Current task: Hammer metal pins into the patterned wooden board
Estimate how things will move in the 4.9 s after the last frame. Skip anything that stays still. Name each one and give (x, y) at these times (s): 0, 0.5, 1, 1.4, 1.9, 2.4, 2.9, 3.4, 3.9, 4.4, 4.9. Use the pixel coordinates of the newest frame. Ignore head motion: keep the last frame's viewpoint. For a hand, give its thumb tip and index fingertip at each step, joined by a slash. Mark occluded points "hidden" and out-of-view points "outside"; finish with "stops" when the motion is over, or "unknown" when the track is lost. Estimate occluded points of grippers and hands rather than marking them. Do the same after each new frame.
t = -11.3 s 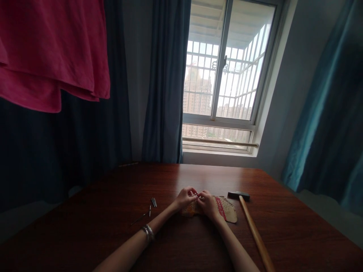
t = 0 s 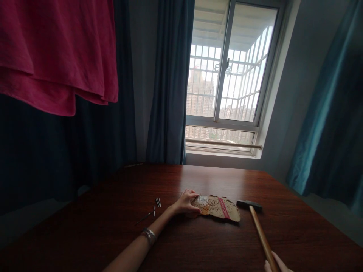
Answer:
metal pin: (146, 217) (146, 217) (146, 217) (146, 216) (147, 215) (148, 214) (150, 211) (174, 204) (196, 196) (206, 191) (201, 195)
left hand: (200, 213)/(200, 197) (199, 213)/(200, 197) (199, 213)/(200, 196) (194, 198)/(195, 187) (156, 205)/(155, 205) (143, 215)/(145, 213) (150, 211)/(149, 211) (186, 200)/(186, 201) (194, 202)/(196, 203) (190, 194)/(195, 187) (198, 197)/(201, 185)

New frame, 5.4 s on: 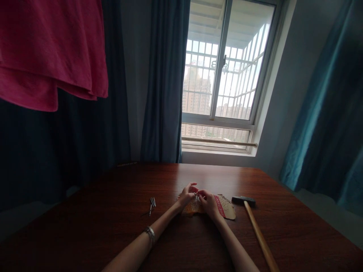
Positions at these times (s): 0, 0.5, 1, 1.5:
left hand: (195, 195)/(198, 184) (197, 198)/(200, 192) (198, 196)/(198, 197) (199, 195)/(199, 195)

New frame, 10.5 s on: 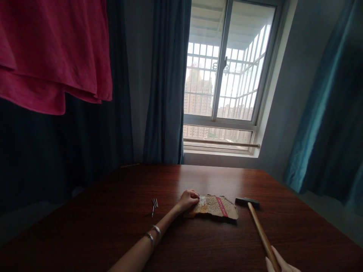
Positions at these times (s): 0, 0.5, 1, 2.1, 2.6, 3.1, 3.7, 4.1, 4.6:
metal pin: (153, 204) (153, 204) (153, 204) hidden (154, 204) (172, 199) (194, 192) (198, 192) (203, 192)
left hand: (199, 199)/(201, 200) (199, 199)/(200, 200) (199, 200)/(200, 201) (167, 194)/(160, 195) (154, 217)/(154, 208) unknown

